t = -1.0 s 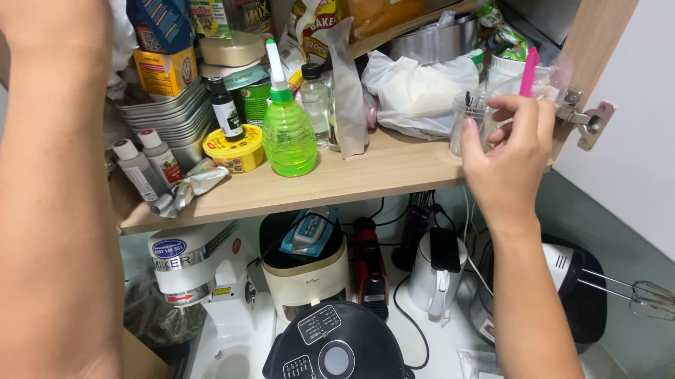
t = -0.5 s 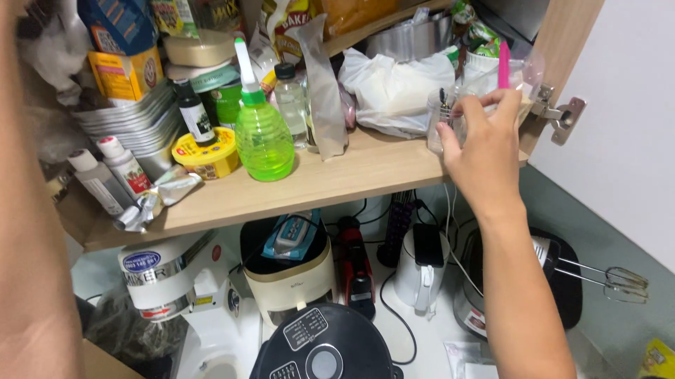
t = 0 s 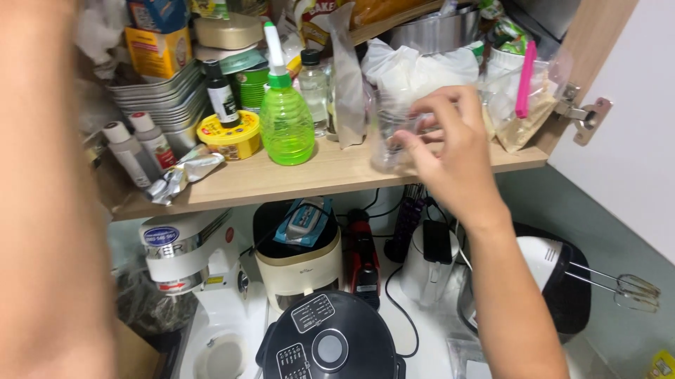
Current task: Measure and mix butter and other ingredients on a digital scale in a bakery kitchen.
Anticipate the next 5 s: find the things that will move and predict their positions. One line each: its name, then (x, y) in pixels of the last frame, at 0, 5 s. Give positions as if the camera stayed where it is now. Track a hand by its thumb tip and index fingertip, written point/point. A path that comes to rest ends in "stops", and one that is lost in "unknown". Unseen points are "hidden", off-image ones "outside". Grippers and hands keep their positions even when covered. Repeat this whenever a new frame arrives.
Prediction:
clear plastic cup: (394, 135) (318, 108)
right hand: (399, 135)/(411, 114) (421, 41)/(468, 6)

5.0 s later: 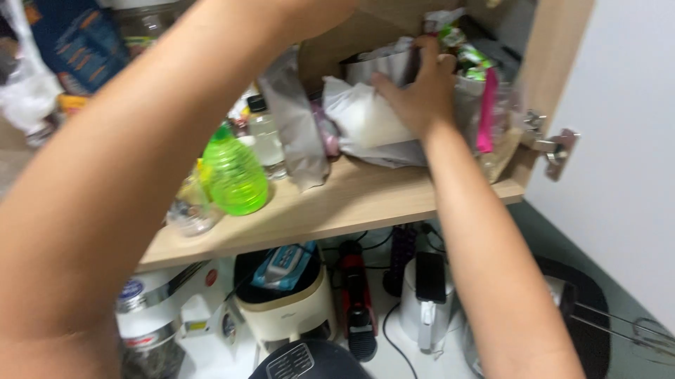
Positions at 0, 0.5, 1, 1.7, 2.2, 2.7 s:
round metal cake ring: (382, 66) (390, 73) (389, 63) (419, 34) hidden hidden
right hand: (375, 81)/(417, 44) (384, 86)/(424, 51) (378, 82)/(420, 57) (389, 46)/(441, 29) (358, 81)/(378, 54) (403, 71)/(401, 74)

